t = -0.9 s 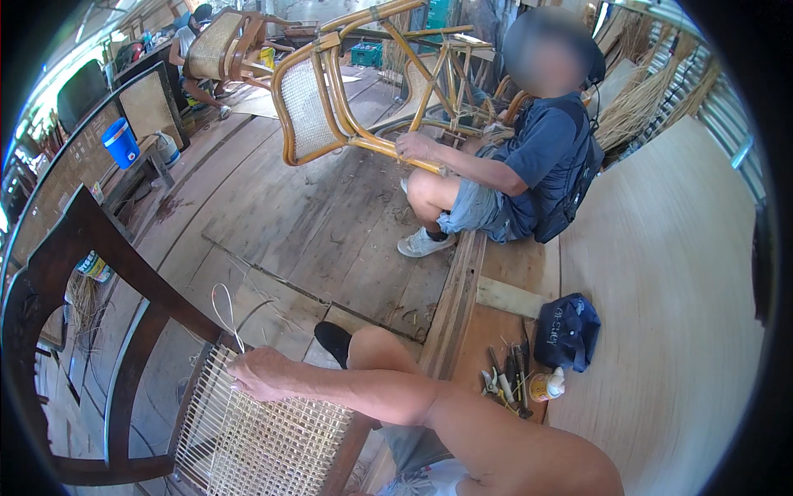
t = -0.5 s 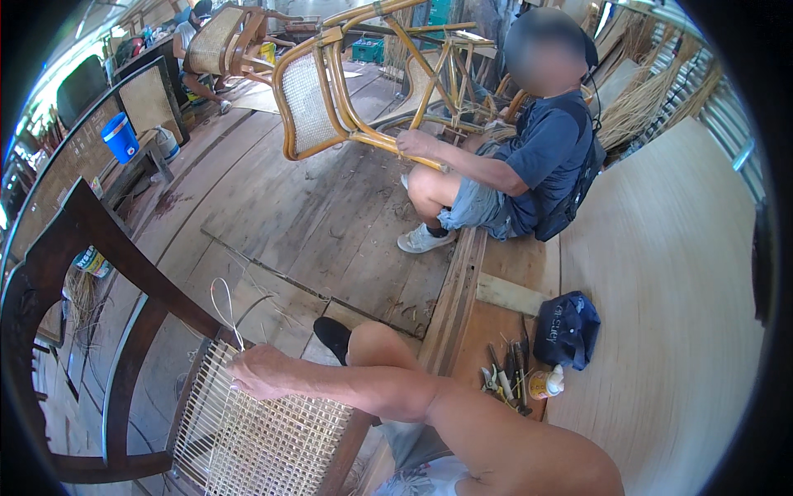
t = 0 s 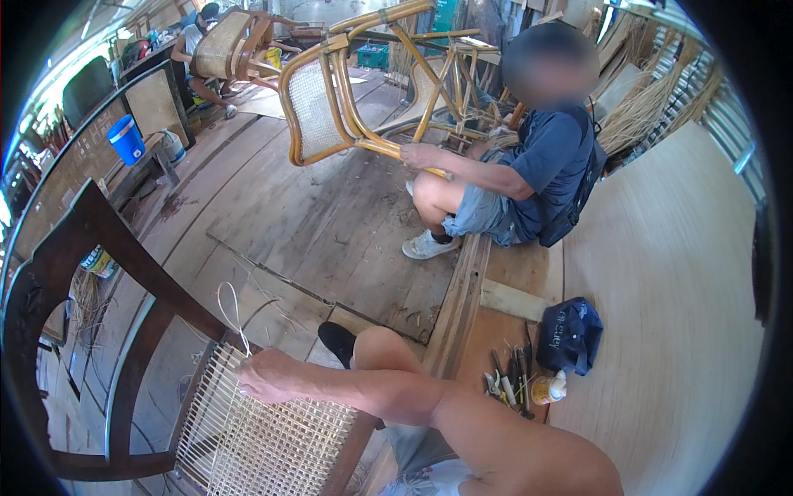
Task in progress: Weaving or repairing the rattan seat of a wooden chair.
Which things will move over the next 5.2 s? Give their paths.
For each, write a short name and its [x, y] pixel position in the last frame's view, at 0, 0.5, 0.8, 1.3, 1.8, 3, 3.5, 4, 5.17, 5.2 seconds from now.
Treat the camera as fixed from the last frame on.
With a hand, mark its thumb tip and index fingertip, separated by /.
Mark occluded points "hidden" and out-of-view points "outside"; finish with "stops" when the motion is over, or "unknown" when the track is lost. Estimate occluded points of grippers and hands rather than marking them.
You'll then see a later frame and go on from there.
small metal weaving tool: hidden hidden hidden hidden hidden hidden hidden [136, 361] [224, 416] [224, 415]
right hand: [248, 390]/[255, 378] [249, 390]/[257, 378] [252, 390]/[258, 379] [257, 385]/[259, 374] [259, 384]/[261, 373] [256, 389]/[262, 377] [257, 392]/[261, 376] [261, 393]/[263, 379] [266, 387]/[267, 376] [266, 387]/[267, 375]

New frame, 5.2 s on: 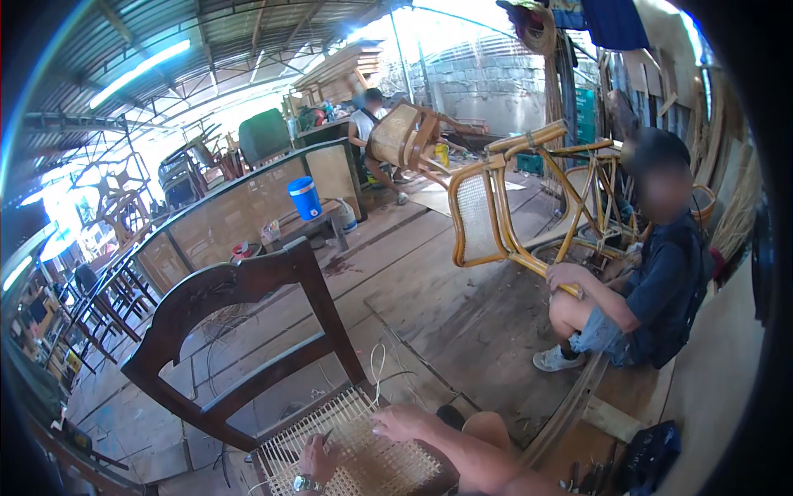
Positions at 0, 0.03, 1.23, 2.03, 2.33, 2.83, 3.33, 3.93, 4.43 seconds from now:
small metal weaving tool: [326, 438] [326, 437] [294, 456] [269, 468] [266, 466] [252, 472] [254, 456] [295, 455] [322, 444]
left hand: [339, 446]/[324, 442] [338, 446]/[324, 443] [305, 460]/[297, 467] [282, 473]/[279, 481] [281, 474]/[277, 482] [266, 471]/[271, 476] [275, 455]/[268, 457] [288, 460]/[295, 468] [314, 445]/[312, 450]
right hand: [376, 430]/[381, 423] [376, 430]/[381, 422] [383, 431]/[390, 423] [324, 244]/[342, 202] [298, 200]/[312, 186] [336, 412]/[338, 404] [329, 436]/[325, 431] [335, 401]/[338, 404] [340, 415]/[348, 415]

